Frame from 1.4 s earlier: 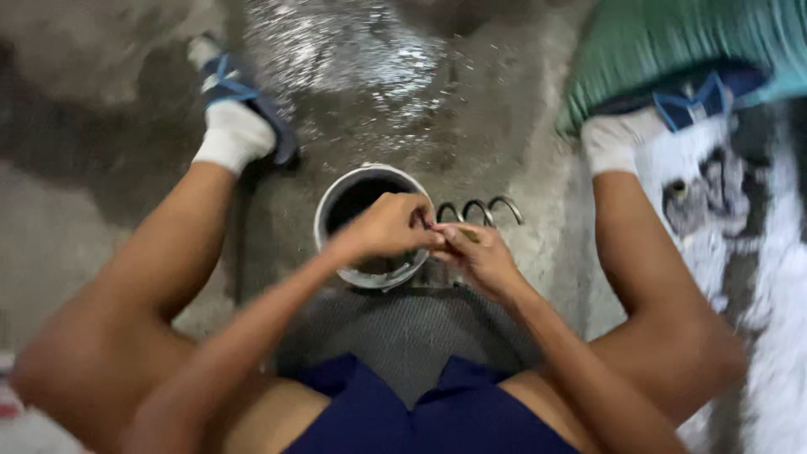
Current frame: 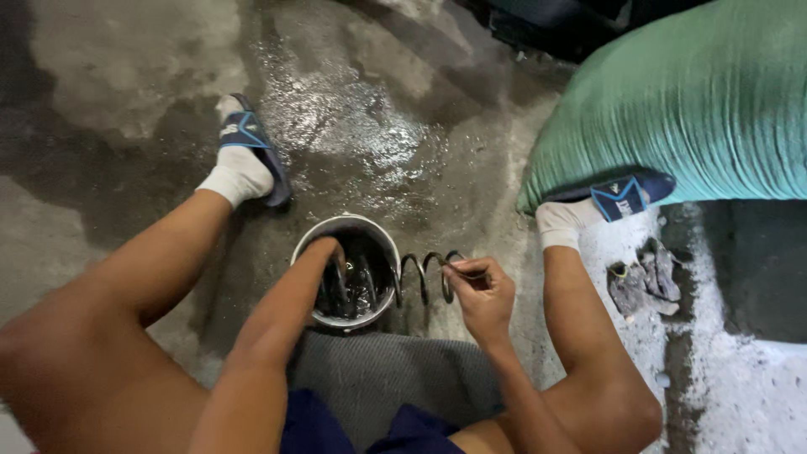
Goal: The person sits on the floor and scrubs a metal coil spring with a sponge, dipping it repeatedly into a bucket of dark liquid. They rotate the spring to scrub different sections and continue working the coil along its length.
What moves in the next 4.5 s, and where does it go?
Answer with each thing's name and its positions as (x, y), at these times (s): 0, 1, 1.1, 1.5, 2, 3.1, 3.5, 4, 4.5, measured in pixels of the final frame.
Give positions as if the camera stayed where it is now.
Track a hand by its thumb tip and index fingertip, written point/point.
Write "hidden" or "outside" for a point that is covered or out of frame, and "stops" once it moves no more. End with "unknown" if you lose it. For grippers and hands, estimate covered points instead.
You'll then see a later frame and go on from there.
folded olive-backed sandpaper piece: (474, 276) (471, 275) (471, 274) (469, 273) (414, 282) (431, 285) (410, 277) hidden hidden
black square sandpaper piece with olive back: hidden hidden hidden hidden (395, 260) (378, 260) (374, 246) (375, 242) (426, 257)
left hand: (355, 266)/(353, 269) (356, 262)/(358, 262) (361, 257)/(364, 257) (364, 253)/(371, 248) (372, 272)/(383, 264) (359, 265)/(362, 254) (359, 245)/(360, 250) (364, 238)/(365, 237) (355, 260)/(348, 261)
right hand: (449, 271)/(459, 270) (445, 270)/(455, 270) (446, 270)/(455, 271) (445, 271)/(454, 271) (402, 297)/(402, 287) (441, 281)/(445, 272) (419, 282)/(425, 272) (417, 267)/(411, 248) (437, 263)/(438, 257)

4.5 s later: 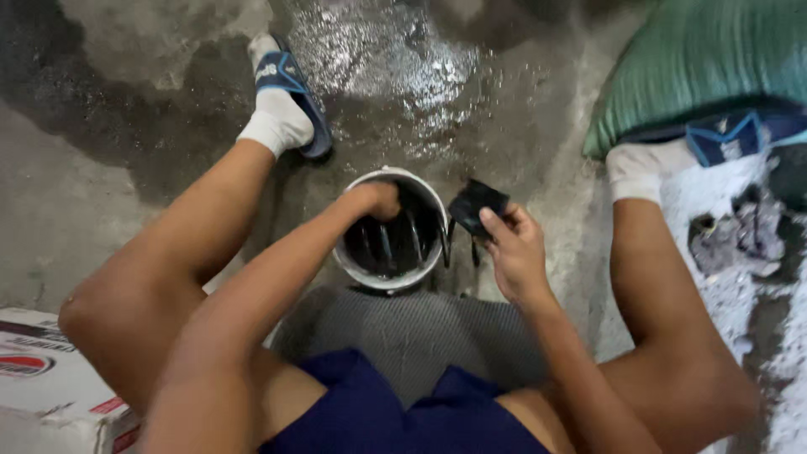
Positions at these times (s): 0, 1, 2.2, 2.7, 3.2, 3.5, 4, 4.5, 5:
black square sandpaper piece with olive back: (477, 208) (494, 204) (470, 219) (439, 233) (427, 222) (431, 218) (435, 227) (434, 245) (439, 240)
dark wet sandpaper piece: hidden hidden hidden (378, 206) (387, 214) (399, 235) (392, 222) (397, 252) (384, 229)
left hand: (399, 209)/(391, 210) (382, 242)/(373, 249) (382, 206)/(381, 207) (367, 211)/(384, 206) (378, 214)/(400, 210) (396, 226)/(414, 222) (384, 216)/(392, 212) (394, 253)/(414, 244) (370, 231)/(392, 207)
right hand: (489, 216)/(490, 209) (511, 209)/(508, 202) (482, 218)/(482, 207) (442, 238)/(452, 205) (429, 227)/(425, 198) (438, 234)/(438, 226) (447, 224)/(445, 217) (440, 240)/(434, 235) (454, 230)/(444, 224)

